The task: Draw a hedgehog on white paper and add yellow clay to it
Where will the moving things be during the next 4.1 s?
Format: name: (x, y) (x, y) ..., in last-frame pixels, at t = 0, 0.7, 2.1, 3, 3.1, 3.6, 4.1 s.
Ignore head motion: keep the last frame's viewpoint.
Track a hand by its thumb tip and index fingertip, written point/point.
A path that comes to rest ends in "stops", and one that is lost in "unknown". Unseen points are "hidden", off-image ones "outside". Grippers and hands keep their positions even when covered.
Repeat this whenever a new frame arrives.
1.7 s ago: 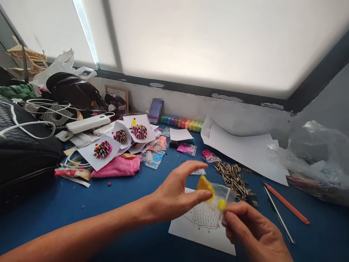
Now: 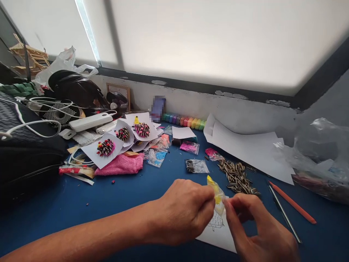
clear plastic bag of yellow clay: (216, 193) (212, 200) hidden hidden hidden hidden hidden
white paper with hedgehog drawing: (216, 226) (216, 226) (216, 226) (201, 207) (201, 207) (204, 205) (204, 205)
small piece of yellow clay: hidden (223, 203) (211, 205) (202, 205) (201, 205) (195, 203) (195, 205)
left hand: (213, 205)/(200, 213) (218, 204)/(212, 190) (183, 179)/(191, 177) (187, 192)/(193, 191) (189, 196)/(193, 193) (190, 198)/(196, 193) (190, 199)/(196, 191)
right hand: (227, 206)/(226, 208) (223, 206)/(216, 190) (209, 208)/(208, 206) (206, 208)/(202, 208) (206, 207)/(201, 207) (198, 205)/(197, 208) (202, 216)/(195, 203)

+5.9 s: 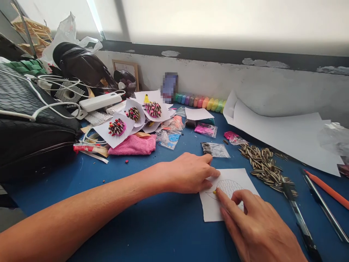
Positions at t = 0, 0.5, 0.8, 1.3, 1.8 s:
left hand: (211, 184)/(214, 181) (211, 184)/(221, 177) (211, 184)/(220, 178) (212, 183)/(211, 179) (213, 182)/(214, 179)
right hand: (223, 211)/(216, 188) (222, 214)/(216, 202) (225, 221)/(219, 207) (222, 212)/(216, 190) (228, 212)/(220, 192)

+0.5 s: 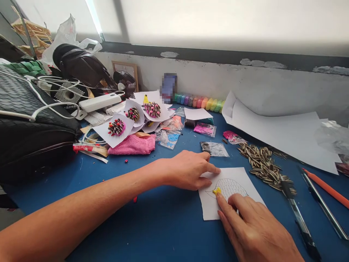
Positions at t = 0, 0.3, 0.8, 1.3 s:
left hand: (211, 182)/(220, 176) (210, 182)/(219, 177) (212, 182)/(210, 178) (213, 181)/(213, 178)
right hand: (221, 212)/(216, 201) (224, 219)/(218, 206) (222, 210)/(215, 188) (227, 210)/(219, 191)

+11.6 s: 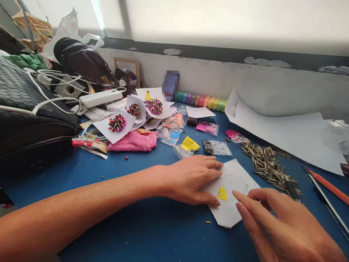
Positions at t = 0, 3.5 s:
left hand: (219, 208)/(222, 181) (220, 228)/(232, 177)
right hand: (239, 212)/(233, 196) (241, 211)/(225, 191)

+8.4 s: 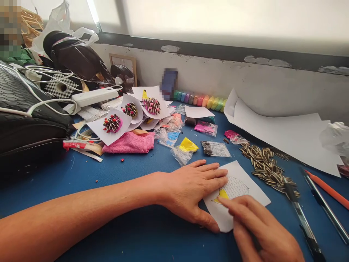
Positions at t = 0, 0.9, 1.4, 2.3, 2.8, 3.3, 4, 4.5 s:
clear plastic bag of yellow clay: (185, 150) (191, 153) (222, 167) (231, 189) (237, 195) (235, 197) (234, 198) (232, 198)
left hand: (220, 235)/(231, 181) (190, 153)/(193, 143) (231, 173)/(222, 169) (261, 198)/(228, 188) (264, 193)/(234, 195) (255, 204)/(236, 197) (239, 196)/(240, 196) (257, 206)/(240, 200)

